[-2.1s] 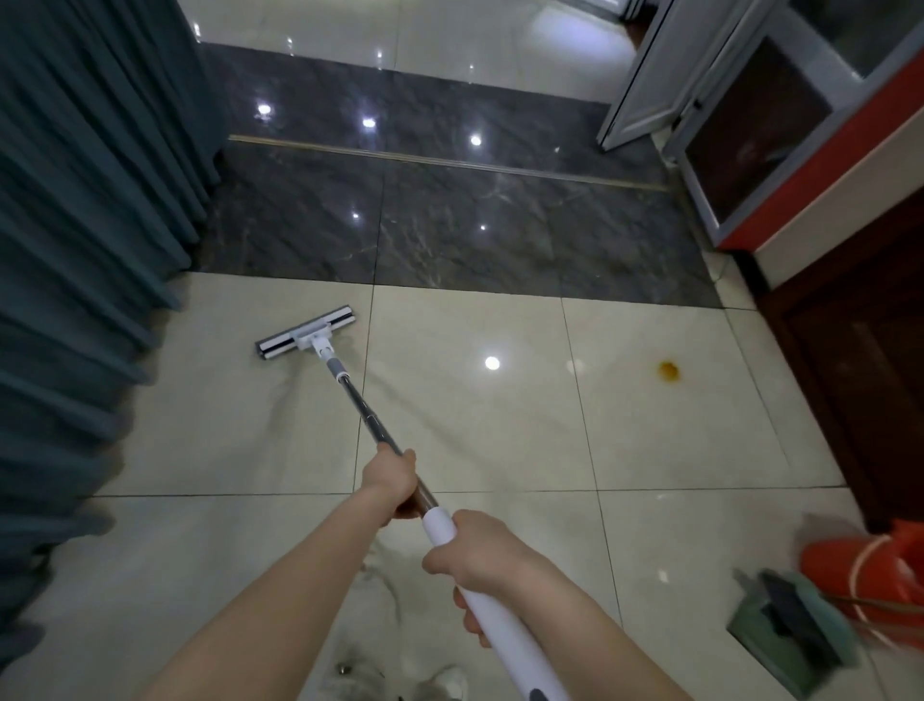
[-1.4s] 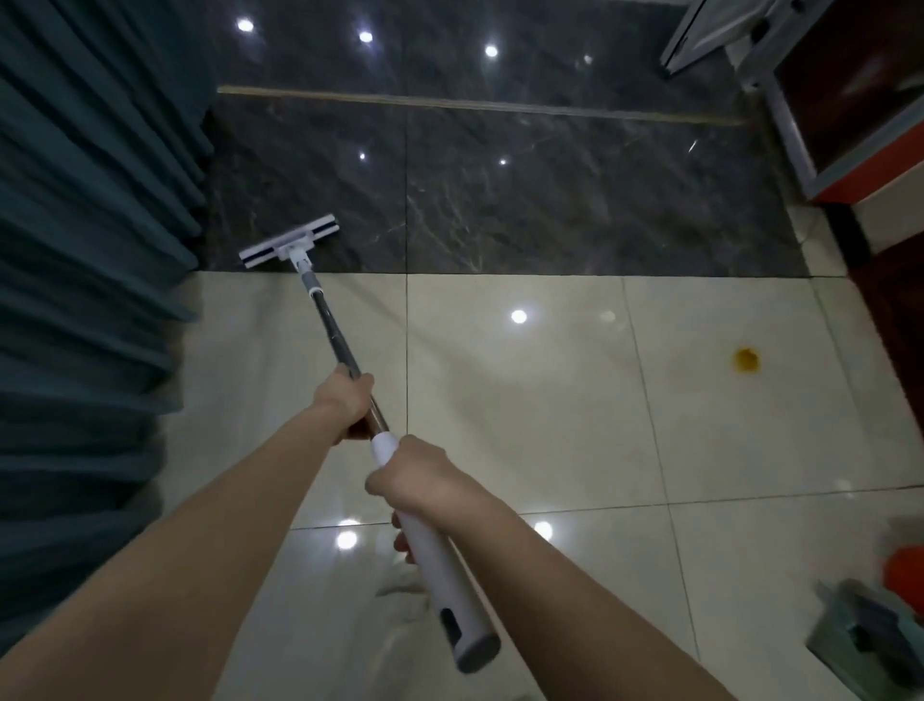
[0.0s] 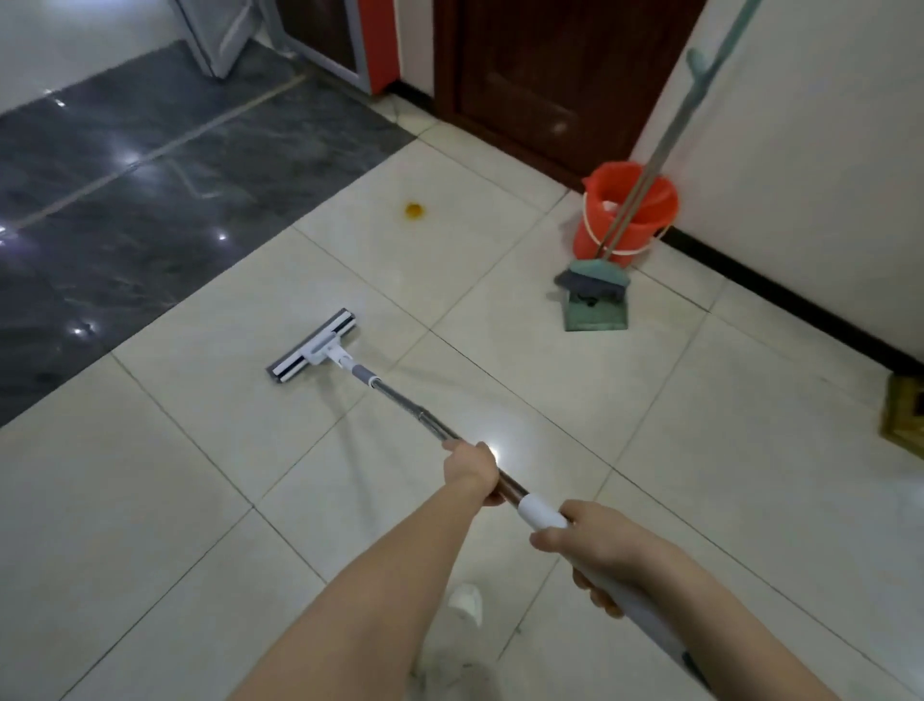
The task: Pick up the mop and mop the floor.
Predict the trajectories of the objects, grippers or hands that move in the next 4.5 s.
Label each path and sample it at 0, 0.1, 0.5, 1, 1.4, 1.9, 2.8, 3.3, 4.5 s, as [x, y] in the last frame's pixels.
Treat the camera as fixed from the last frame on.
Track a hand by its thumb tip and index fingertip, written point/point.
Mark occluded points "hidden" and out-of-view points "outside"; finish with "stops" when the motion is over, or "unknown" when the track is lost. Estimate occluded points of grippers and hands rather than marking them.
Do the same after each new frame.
mop with steel pole and white grip: [430, 422] [450, 446] [419, 640] outside outside outside [335, 266] [363, 159] [382, 147]
left hand: [476, 449]/[455, 448] [491, 478]/[469, 472] [467, 672]/[454, 666] outside outside outside [351, 299]/[355, 307] [378, 197]/[379, 209] [401, 188]/[402, 195]
right hand: [537, 535]/[555, 540] [551, 586]/[567, 592] outside outside outside outside [297, 327]/[293, 329] [345, 197]/[346, 196] [382, 188]/[391, 201]

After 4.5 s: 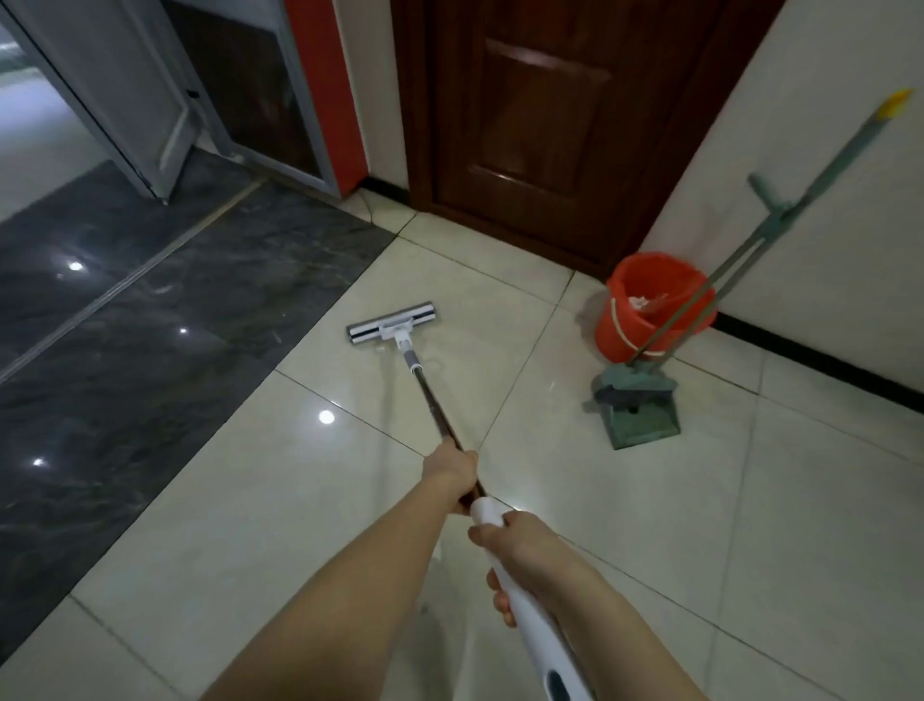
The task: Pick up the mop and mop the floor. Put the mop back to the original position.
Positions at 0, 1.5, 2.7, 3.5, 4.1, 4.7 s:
mop with steel pole and white grip: [439, 415] [428, 280] [513, 624] outside hidden hidden
left hand: [470, 455]/[465, 451] [464, 313]/[461, 308] [563, 665]/[539, 613] outside unknown
right hand: [475, 532]/[485, 532] [464, 354]/[469, 345] outside unknown

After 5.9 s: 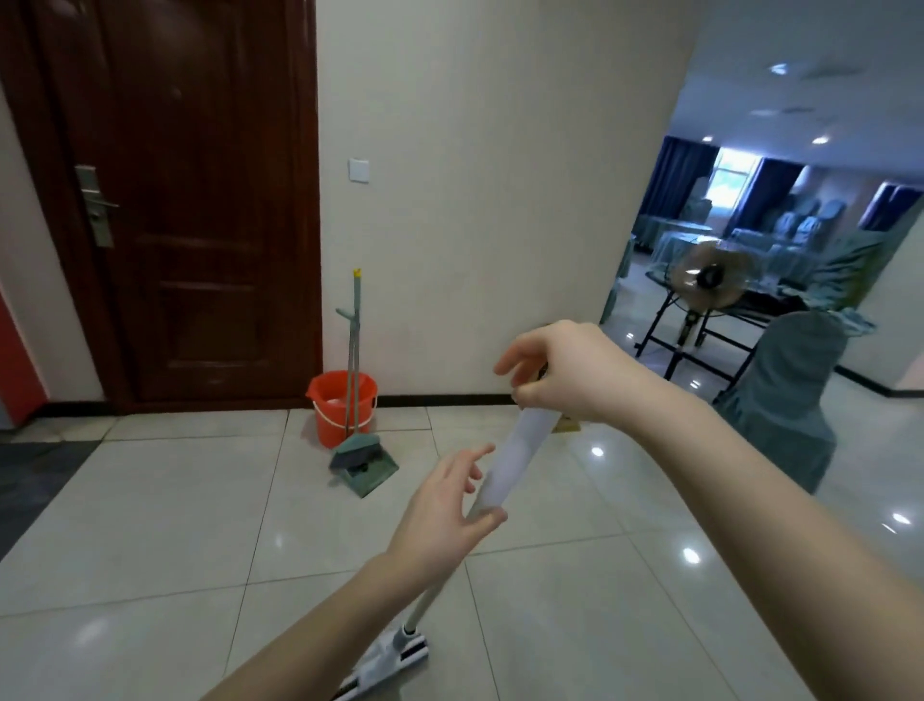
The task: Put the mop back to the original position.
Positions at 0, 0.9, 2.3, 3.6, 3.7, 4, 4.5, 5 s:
mop with steel pole and white grip: [445, 571] [381, 396] [497, 296] [487, 295] [486, 294] [486, 295] [495, 293] [495, 293]
left hand: [507, 511]/[495, 445] [400, 366]/[393, 356] [511, 255]/[508, 231] [498, 253]/[494, 240] [496, 253]/[491, 240] [496, 253]/[488, 241] [460, 260]/[460, 258] [378, 297]/[381, 291]
right hand: [519, 387]/[496, 374] [387, 279]/[410, 239] [514, 203]/[527, 182] [495, 221]/[503, 210] [494, 222]/[503, 211] [493, 223]/[503, 213] [473, 236]/[471, 233] [382, 275]/[375, 270]

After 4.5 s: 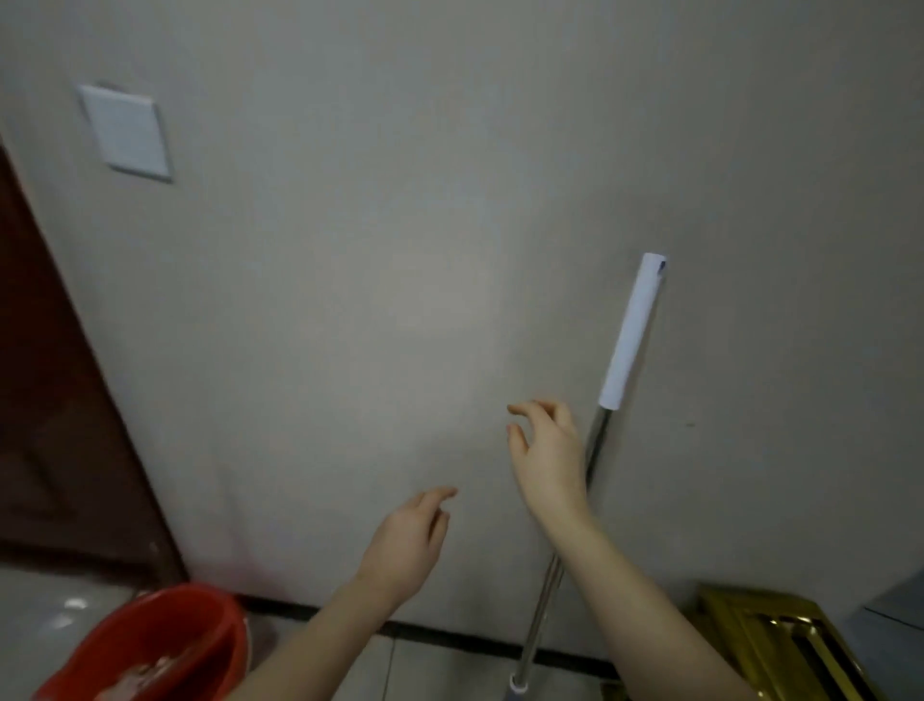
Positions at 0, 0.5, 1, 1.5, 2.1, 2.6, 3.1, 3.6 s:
green broom and dustpan set: outside outside outside outside outside [340, 671] [352, 644] [347, 636]
left hand: [443, 510]/[453, 487] outside outside outside/[7, 680] outside/[178, 656] [329, 638]/[334, 601] [374, 568]/[374, 538] [349, 568]/[351, 537]
right hand: [513, 428]/[510, 410] outside outside outside [131, 616]/[115, 551] [308, 565]/[305, 514] [371, 493]/[368, 457] [347, 490]/[342, 455]

